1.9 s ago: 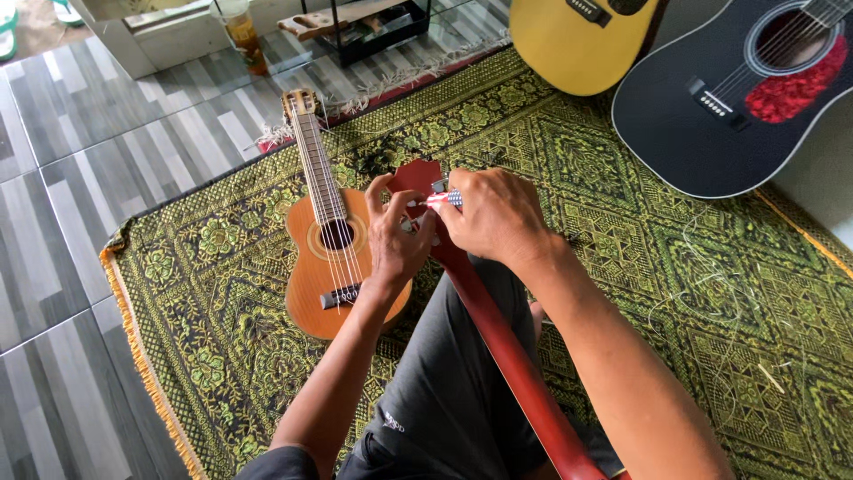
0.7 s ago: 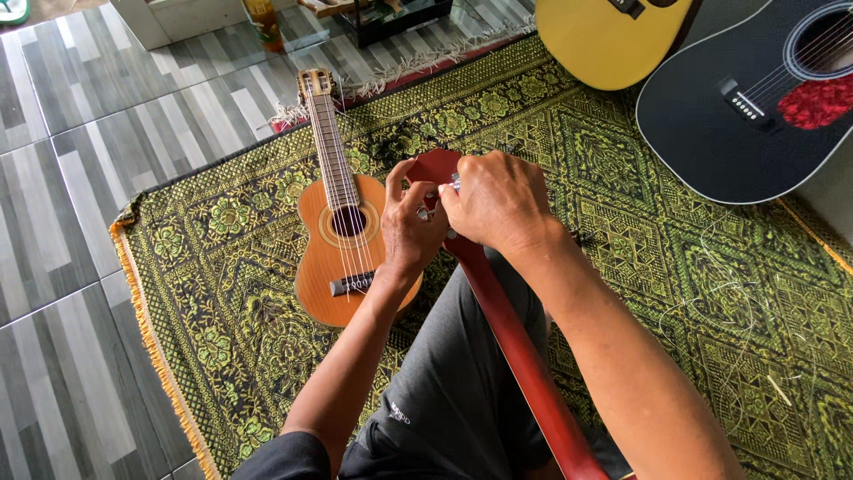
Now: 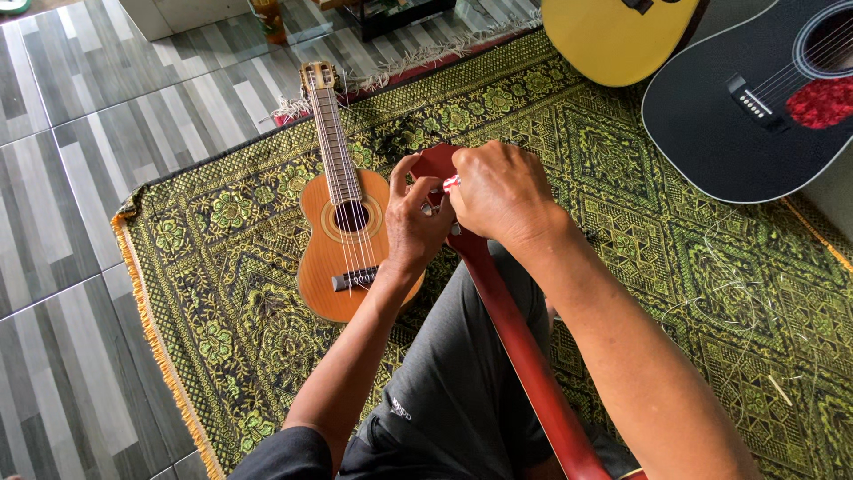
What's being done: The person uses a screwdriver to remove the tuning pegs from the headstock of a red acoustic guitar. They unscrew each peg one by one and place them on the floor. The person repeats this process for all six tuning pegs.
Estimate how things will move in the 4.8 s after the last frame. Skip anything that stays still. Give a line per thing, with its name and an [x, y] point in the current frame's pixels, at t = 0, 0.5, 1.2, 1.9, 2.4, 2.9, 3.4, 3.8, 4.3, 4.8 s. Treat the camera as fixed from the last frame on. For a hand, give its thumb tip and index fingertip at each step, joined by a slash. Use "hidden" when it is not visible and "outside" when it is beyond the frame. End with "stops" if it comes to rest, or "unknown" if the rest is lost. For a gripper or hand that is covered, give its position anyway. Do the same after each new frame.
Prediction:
flag-patterned screwdriver: [452, 183] [453, 179] [456, 174] [452, 179] [450, 183] [455, 182] [462, 177] [462, 175] [461, 171] [460, 167]
right hand: [463, 183]/[468, 180] [455, 177]/[468, 177] [453, 178]/[472, 179] [444, 171]/[469, 183] [457, 183]/[457, 171] [457, 189]/[461, 174] [456, 182]/[473, 176] [445, 174]/[469, 182] [449, 183]/[465, 196] [455, 171]/[441, 178]

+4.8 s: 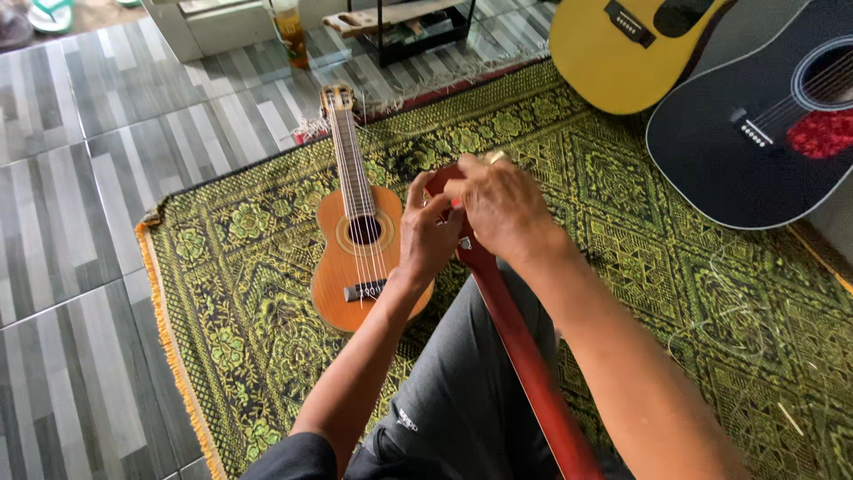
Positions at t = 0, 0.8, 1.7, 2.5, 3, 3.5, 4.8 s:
flag-patterned screwdriver: [475, 184] [473, 190] [473, 190] [457, 195] [465, 196] hidden [469, 187]
red acoustic guitar: [522, 349] [509, 327] [514, 338] [513, 339] [516, 342] stops
right hand: [470, 187]/[456, 193] [463, 202]/[465, 179] [460, 201]/[460, 178] [455, 201]/[462, 175] [447, 219]/[445, 188] [451, 190]/[477, 159] [459, 200]/[445, 184]

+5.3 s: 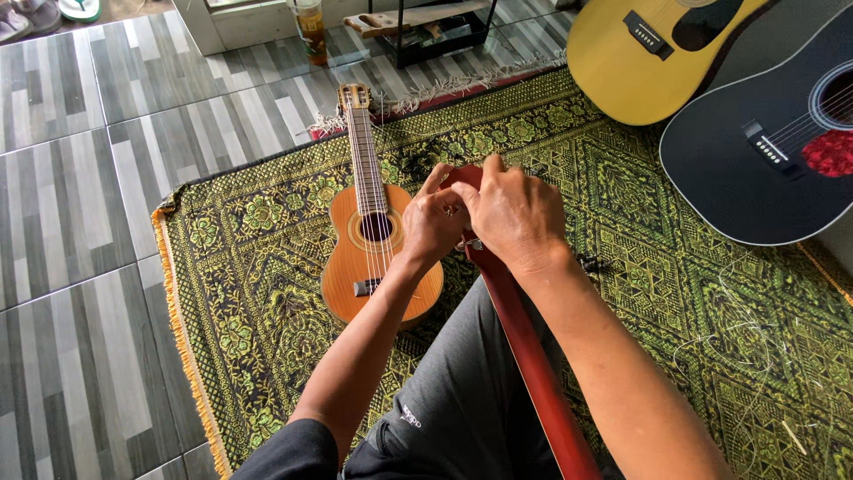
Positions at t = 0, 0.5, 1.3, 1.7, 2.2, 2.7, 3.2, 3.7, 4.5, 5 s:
left hand: [466, 212]/[466, 216] [464, 209]/[467, 209] [464, 211]/[468, 202] [468, 208]/[463, 209] [462, 219]/[471, 200] [462, 216]/[472, 197] [464, 216]/[468, 205] stops
right hand: [457, 186]/[494, 169] [474, 204]/[463, 189] [449, 204]/[456, 178] [467, 194]/[474, 176] [455, 191]/[480, 184] [458, 197]/[473, 177] [453, 197]/[474, 182] [457, 197]/[475, 179] [470, 200]/[477, 189] [473, 198]/[478, 194]

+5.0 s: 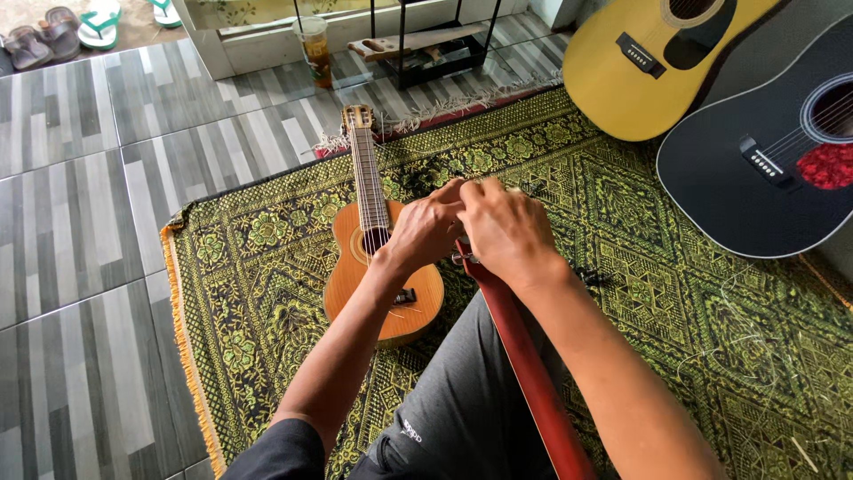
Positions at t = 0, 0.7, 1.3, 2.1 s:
flag-patterned screwdriver: hidden [494, 206] [619, 292] [740, 415]
red acoustic guitar: [525, 357] [525, 359] [540, 380] [567, 440]
right hand: [469, 213]/[474, 209] [494, 225]/[478, 216] [625, 313]/[625, 287] [737, 415]/[744, 403]

